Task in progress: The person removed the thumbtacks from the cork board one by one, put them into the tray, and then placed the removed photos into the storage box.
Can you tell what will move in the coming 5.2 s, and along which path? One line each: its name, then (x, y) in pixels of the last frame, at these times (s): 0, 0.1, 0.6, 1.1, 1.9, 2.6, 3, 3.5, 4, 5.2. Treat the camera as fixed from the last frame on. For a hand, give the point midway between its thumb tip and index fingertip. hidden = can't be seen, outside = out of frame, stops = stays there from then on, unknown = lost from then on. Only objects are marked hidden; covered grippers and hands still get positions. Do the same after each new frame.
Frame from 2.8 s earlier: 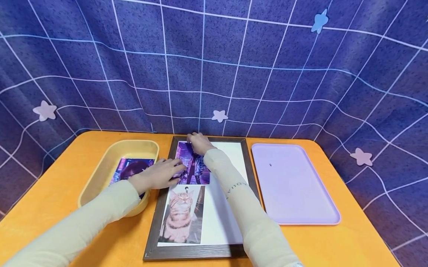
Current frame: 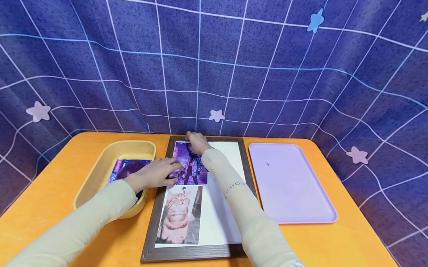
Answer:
small dark thumbtack: hidden hidden hidden hidden hidden hidden (189, 144) (189, 143) (191, 142) (218, 146)
right hand: (184, 142) (184, 142) (184, 141) (184, 142) (185, 145) (185, 144) (185, 144) (184, 144) (186, 143) (214, 147)

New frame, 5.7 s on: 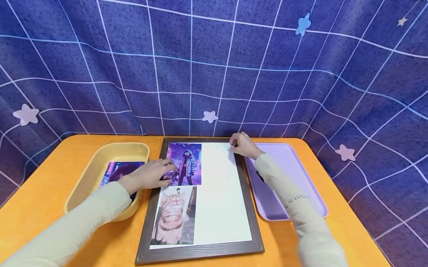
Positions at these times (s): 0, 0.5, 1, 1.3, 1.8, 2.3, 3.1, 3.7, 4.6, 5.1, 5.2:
small dark thumbtack: (232, 146) (247, 148) (252, 153) (253, 155) (252, 155) hidden hidden hidden (251, 155) stops
right hand: (227, 146) (242, 149) (249, 153) (250, 154) (250, 155) (245, 150) (223, 146) (206, 148) (193, 147) stops

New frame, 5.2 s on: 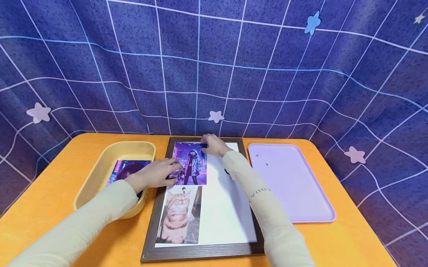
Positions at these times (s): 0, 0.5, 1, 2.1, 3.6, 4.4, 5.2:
left hand: (176, 176) (176, 176) (176, 176) (170, 167) (105, 162) (94, 169) (93, 169)

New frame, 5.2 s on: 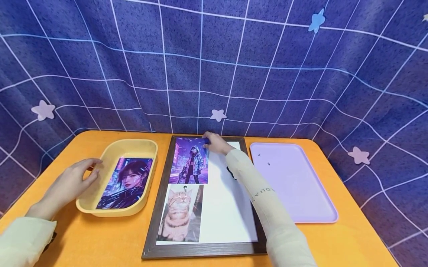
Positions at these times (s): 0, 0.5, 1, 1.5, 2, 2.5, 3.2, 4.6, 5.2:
purple photo of a hooded figure: (191, 160) (191, 160) (191, 158) (191, 157) (192, 153) (190, 148) (175, 146) (125, 164) (125, 177)
right hand: (198, 142) (199, 140) (199, 138) (199, 135) (200, 131) (200, 125) (185, 121) (142, 138) (137, 148)

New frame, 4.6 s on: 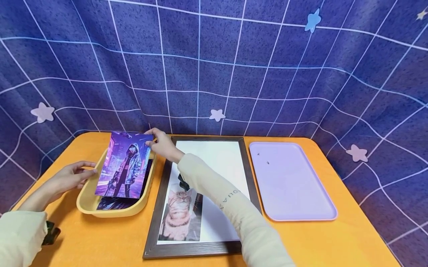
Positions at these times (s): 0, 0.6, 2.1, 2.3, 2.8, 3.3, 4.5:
purple photo of a hooded figure: (125, 165) (125, 177) (126, 183) stops
left hand: (93, 168) (93, 169) (93, 170) (92, 170) (90, 169) (94, 159) (161, 185)
right hand: (141, 139) (137, 149) (142, 154) (145, 153) (156, 152) (170, 159) (178, 184)

